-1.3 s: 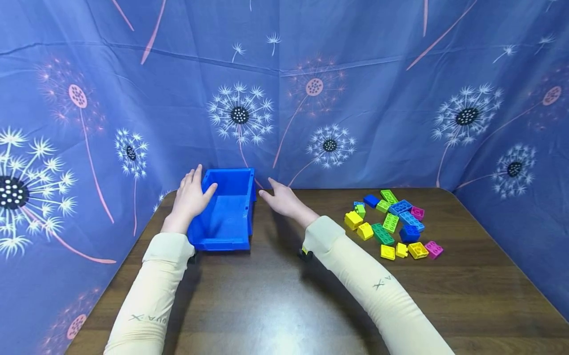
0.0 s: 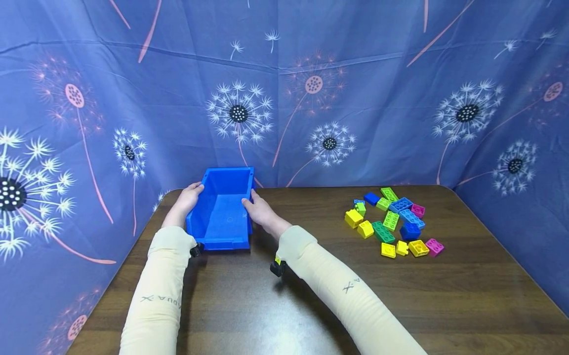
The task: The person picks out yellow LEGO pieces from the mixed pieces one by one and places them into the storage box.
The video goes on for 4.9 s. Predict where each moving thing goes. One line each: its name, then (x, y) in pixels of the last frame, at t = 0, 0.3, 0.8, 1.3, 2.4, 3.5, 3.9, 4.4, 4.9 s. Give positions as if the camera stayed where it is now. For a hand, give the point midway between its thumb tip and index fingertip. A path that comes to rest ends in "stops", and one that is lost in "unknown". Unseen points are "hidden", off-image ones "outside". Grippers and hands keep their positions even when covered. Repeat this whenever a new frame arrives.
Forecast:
blue plastic storage box: (222, 208) (223, 208) (224, 210) (228, 212) (242, 217) (258, 223) (264, 225) (271, 228) (283, 231)
left hand: (203, 183) (204, 186) (205, 188) (209, 190) (222, 195) (236, 200) (244, 201) (251, 204) unknown
right hand: (251, 193) (251, 193) (253, 194) (257, 197) (271, 203) (288, 210) (295, 212) (303, 215) (316, 218)

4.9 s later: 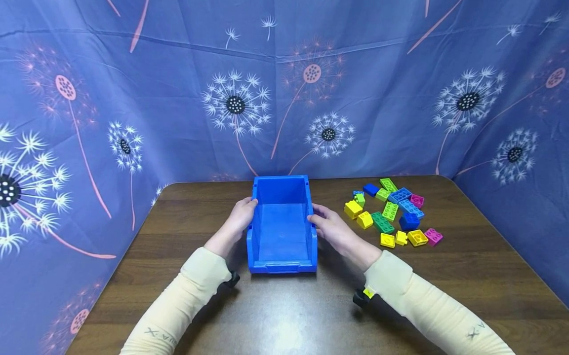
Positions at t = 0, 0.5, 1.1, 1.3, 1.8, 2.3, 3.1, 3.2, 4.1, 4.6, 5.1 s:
blue plastic storage box: (282, 224) (294, 225) (301, 224) stops
yellow rectangular LEGO brick: (353, 209) (353, 209) (353, 209) (353, 209) (353, 209) (353, 209) (350, 209) (350, 209) (349, 207) (348, 205) (346, 196)
right hand: (315, 211) (328, 213) (335, 212) (337, 212) (337, 212) (354, 203) (356, 202) (356, 202) (354, 204) (352, 200) (350, 191)

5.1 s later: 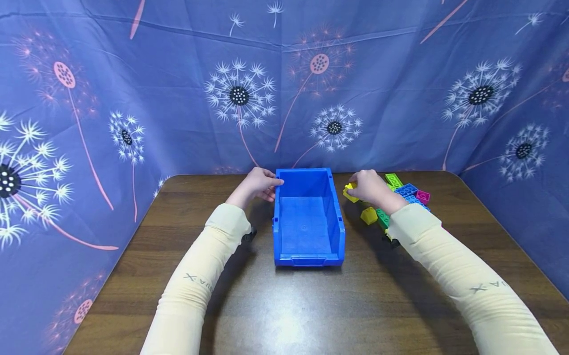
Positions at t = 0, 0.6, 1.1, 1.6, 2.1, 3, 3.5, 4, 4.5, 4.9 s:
yellow rectangular LEGO brick: (351, 192) (351, 178) (336, 181) (317, 193) (302, 214) (296, 239) stops
right hand: (356, 187) (355, 172) (339, 176) (317, 189) (302, 214) (296, 237) (294, 239) (295, 238) (296, 230) (304, 217)

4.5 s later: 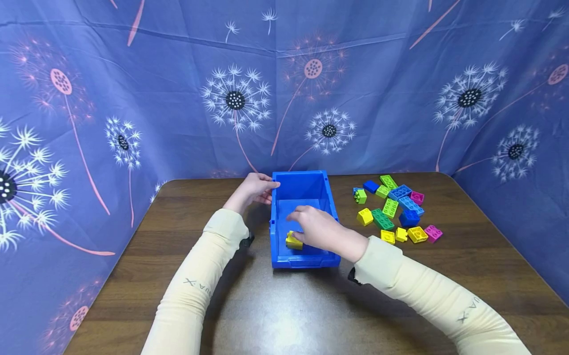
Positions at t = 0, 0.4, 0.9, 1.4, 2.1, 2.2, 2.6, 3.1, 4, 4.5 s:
right hand: (293, 231) (301, 219) (322, 193) (348, 179) (365, 189) (366, 192) (367, 202) (366, 211) (368, 215) (368, 216)

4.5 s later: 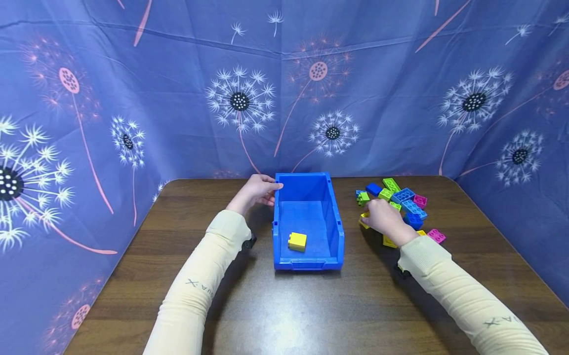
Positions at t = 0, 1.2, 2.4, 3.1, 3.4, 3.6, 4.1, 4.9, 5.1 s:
yellow curved LEGO brick: (365, 220) (364, 207) (356, 191) (337, 195) (328, 201) (324, 206) (316, 223) (311, 241) (312, 243)
right hand: (370, 218) (369, 204) (359, 187) (339, 192) (329, 201) (325, 206) (316, 226) (311, 244) (312, 246)

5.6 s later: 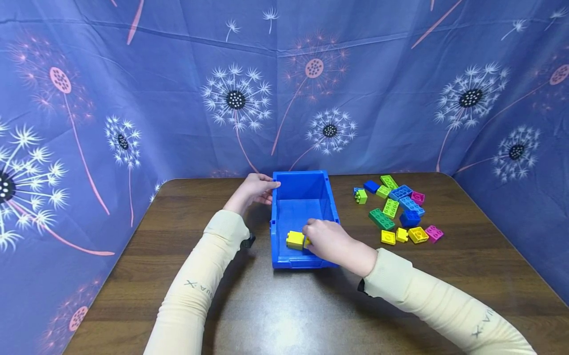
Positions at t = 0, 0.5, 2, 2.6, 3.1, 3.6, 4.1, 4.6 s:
right hand: (310, 243) (310, 241) (305, 242) (303, 240) (309, 230) (326, 215) (349, 208) (372, 206)

